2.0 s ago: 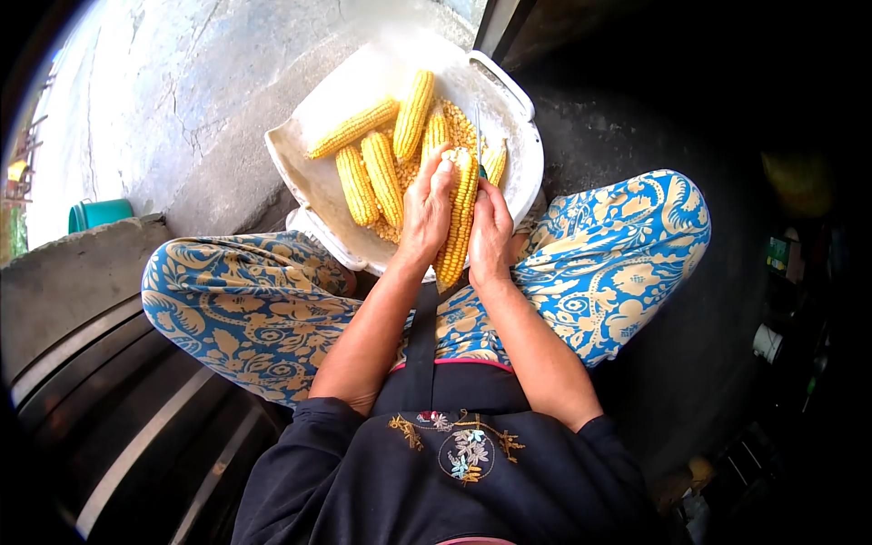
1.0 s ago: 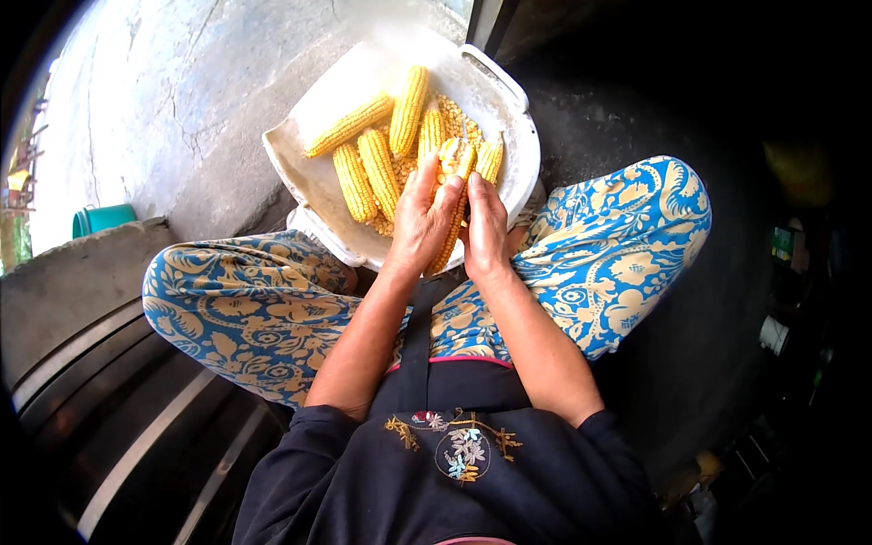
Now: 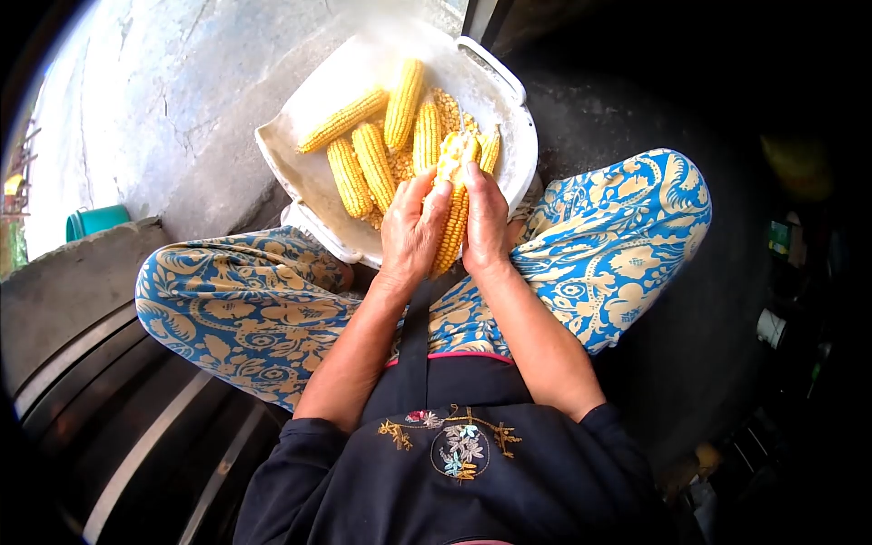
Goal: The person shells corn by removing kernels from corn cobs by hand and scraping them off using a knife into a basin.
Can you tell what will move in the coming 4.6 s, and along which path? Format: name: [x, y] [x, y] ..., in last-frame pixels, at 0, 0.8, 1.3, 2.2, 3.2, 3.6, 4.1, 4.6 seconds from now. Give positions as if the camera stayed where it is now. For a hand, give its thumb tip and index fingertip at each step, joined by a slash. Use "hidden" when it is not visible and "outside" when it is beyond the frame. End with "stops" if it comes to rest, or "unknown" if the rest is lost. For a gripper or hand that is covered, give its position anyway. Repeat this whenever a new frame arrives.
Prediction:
yellow corn cob: [455, 202] [462, 196] [464, 201] [469, 197] [483, 189] [477, 188] [438, 181] [433, 181]
left hand: [442, 188]/[433, 171] [454, 197]/[439, 182] [437, 186]/[444, 181] [440, 198]/[445, 187] [469, 213]/[456, 184] [448, 199]/[448, 187] [443, 183]/[427, 167] [435, 178]/[428, 170]
right hand: [478, 165]/[458, 164] [487, 164]/[469, 161] [499, 163]/[477, 159] [502, 162]/[478, 160] [515, 160]/[490, 153] [511, 159]/[487, 151] [468, 174]/[459, 162] [458, 178]/[455, 161]

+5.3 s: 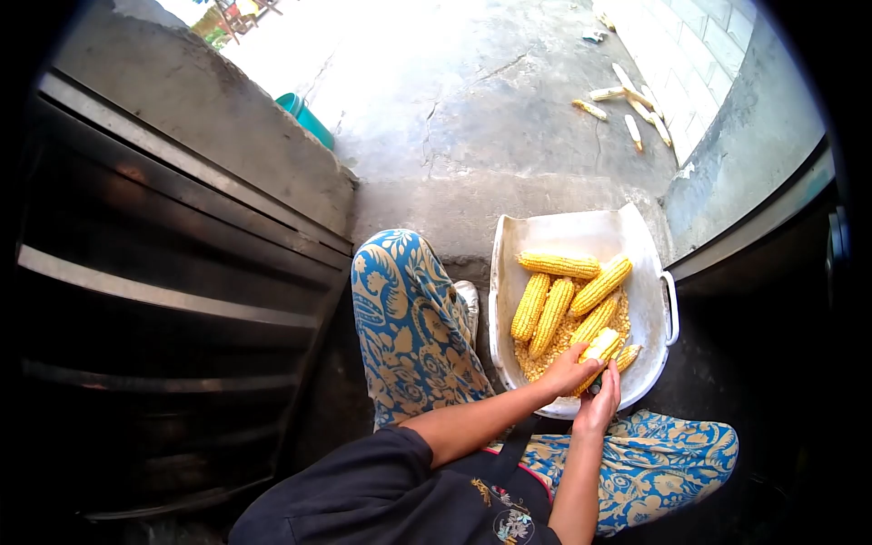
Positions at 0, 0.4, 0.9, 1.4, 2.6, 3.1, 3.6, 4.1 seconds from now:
long yellow corn cob: [559, 266] [559, 266] [570, 265] [562, 266] [579, 335] [583, 338] [583, 337] [579, 325]
teal-handled screwdriver: hidden [636, 345] [604, 338] [600, 339] [579, 386] stops
left hand: [597, 358]/[586, 341] [582, 352]/[579, 327] [580, 269]/[575, 239] [563, 281]/[556, 253] [588, 314]/[596, 333] [592, 319]/[597, 331] [594, 320]/[598, 333] [581, 299]/[600, 322]
right hand: [610, 372]/[612, 357] [613, 373]/[616, 359] [596, 370]/[591, 357] [593, 364]/[596, 350] [593, 365]/[587, 355] [595, 363]/[586, 356] [601, 363]/[585, 357] [588, 365]/[578, 357]

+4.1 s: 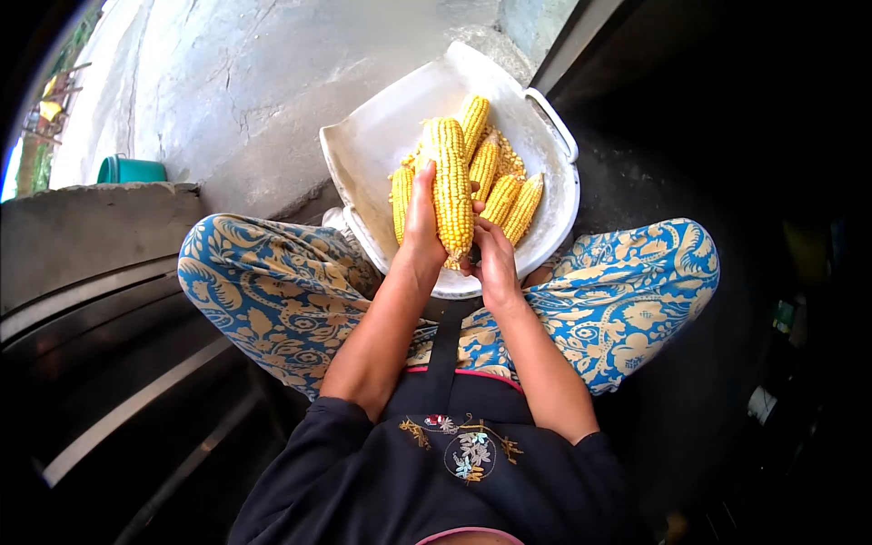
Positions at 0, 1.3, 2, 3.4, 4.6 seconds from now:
long yellow corn cob: [451, 188] [432, 190] [446, 176] [458, 192] [458, 189]
teal-handled screwdriver: [474, 251] [461, 208] [471, 250] [478, 262] [476, 262]
left hand: [425, 164]/[465, 175] [411, 163]/[434, 165] [431, 169]/[448, 156] [442, 161]/[469, 162] [441, 160]/[464, 162]

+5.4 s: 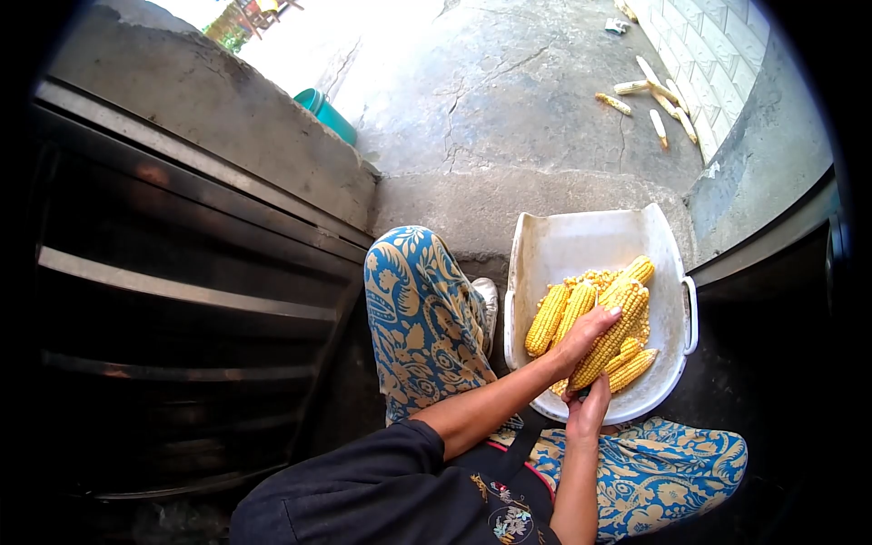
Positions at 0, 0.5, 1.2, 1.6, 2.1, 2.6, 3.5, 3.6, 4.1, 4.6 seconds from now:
long yellow corn cob: [610, 337] [611, 336] [611, 337] [612, 337] [603, 325] [589, 304] [586, 311] [586, 311] [587, 310] [578, 304]
teal-handled screwdriver: [582, 394] [581, 394] [582, 394] [582, 394] [585, 391] [630, 411] [586, 449] [586, 448] [588, 444] [574, 434]
left hand: [615, 309]/[622, 318] [616, 309]/[623, 318] [618, 310]/[626, 319] [617, 309]/[625, 319] [595, 288]/[618, 309] [571, 268]/[600, 280] [571, 274]/[597, 284] [572, 275]/[596, 283] [573, 272]/[596, 286] [563, 270]/[587, 290]
right hand: [602, 370]/[592, 367] [603, 370]/[592, 366] [603, 370]/[592, 367] [603, 371]/[592, 367] [604, 372]/[598, 359] [624, 466]/[631, 442] [581, 512]/[595, 490] [580, 510]/[595, 488] [577, 502]/[595, 478] [565, 488]/[579, 465]

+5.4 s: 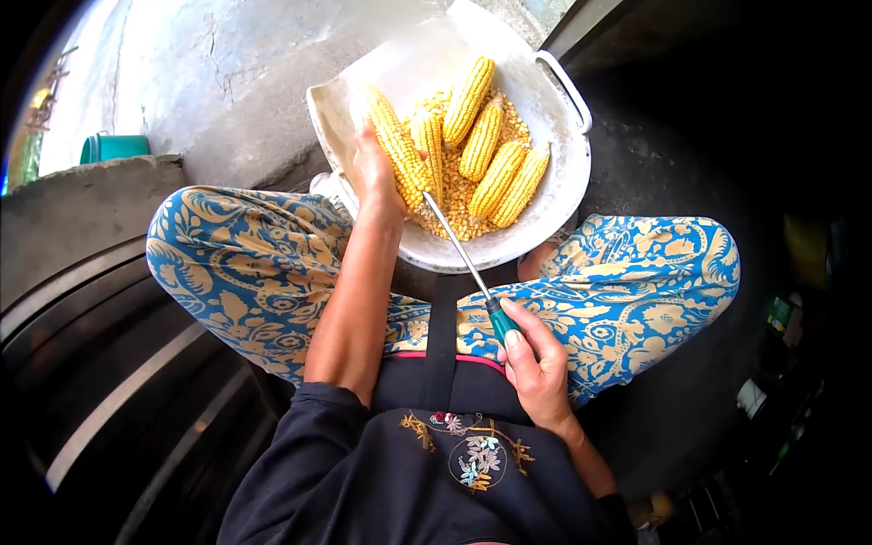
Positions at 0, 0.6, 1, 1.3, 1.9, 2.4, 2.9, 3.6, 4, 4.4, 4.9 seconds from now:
long yellow corn cob: [399, 147] [392, 152] [389, 154] [383, 154] [389, 156] [393, 164] [450, 192] [468, 176] [485, 192] [473, 208] [466, 227]
teal-handled screwdriver: [476, 277] [465, 258] [459, 251] [459, 243] [450, 230] [434, 207] [477, 150] [502, 141] [500, 134] [498, 126] [494, 113]
left hand: [358, 125]/[394, 125] [361, 129]/[390, 131] [352, 129]/[387, 130] [348, 127]/[380, 127] [354, 129]/[385, 130] [358, 137]/[387, 134] [428, 146]/[466, 155] [461, 153]/[485, 150] [510, 193]/[504, 148] [512, 214]/[498, 158] [496, 220]/[495, 200]
right hand: [511, 336]/[505, 305] [493, 315]/[489, 285] [485, 305]/[483, 272] [484, 297]/[480, 260] [474, 276]/[475, 244] [458, 246]/[453, 225] [482, 161]/[488, 141] [520, 185]/[518, 161] [495, 127]/[494, 116] [490, 126]/[477, 112] [471, 164]/[470, 141]

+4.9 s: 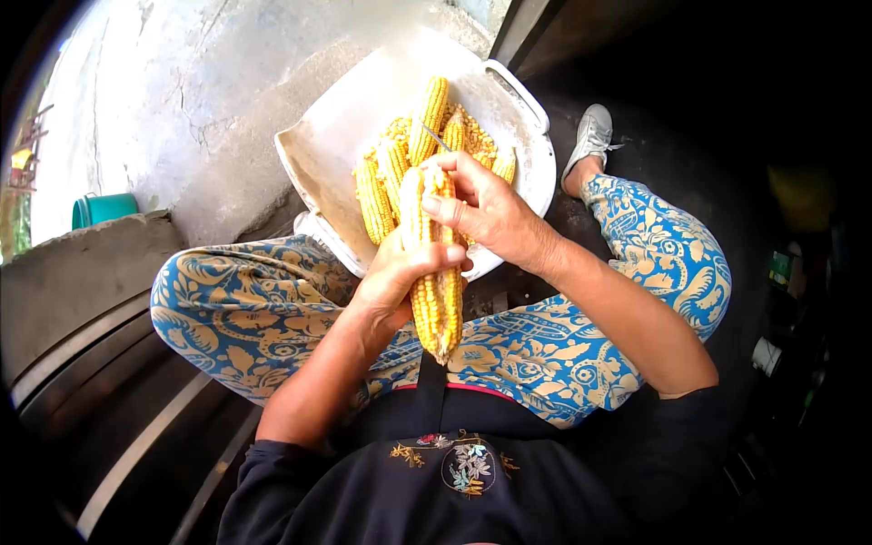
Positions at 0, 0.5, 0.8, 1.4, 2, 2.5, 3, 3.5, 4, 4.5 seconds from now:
long yellow corn cob: [433, 262] [439, 256] [416, 252] [424, 244] [419, 246] [424, 246] [425, 249] [425, 250] [421, 248] [418, 236]
left hand: [458, 252]/[459, 229] [467, 250]/[448, 224] [432, 235]/[441, 225] [433, 226]/[440, 208] [438, 243]/[433, 207] [434, 229]/[438, 206] [436, 231]/[440, 211] [439, 236]/[441, 212] [420, 220]/[437, 215] [401, 197]/[428, 192]
right hand: [428, 203]/[427, 176] [442, 165]/[438, 181] [434, 160]/[407, 172] [418, 179]/[417, 173] [430, 176]/[420, 166] [450, 154]/[430, 171] [447, 163]/[429, 173] [445, 181]/[427, 174] [424, 188]/[419, 165] [440, 173]/[433, 177]

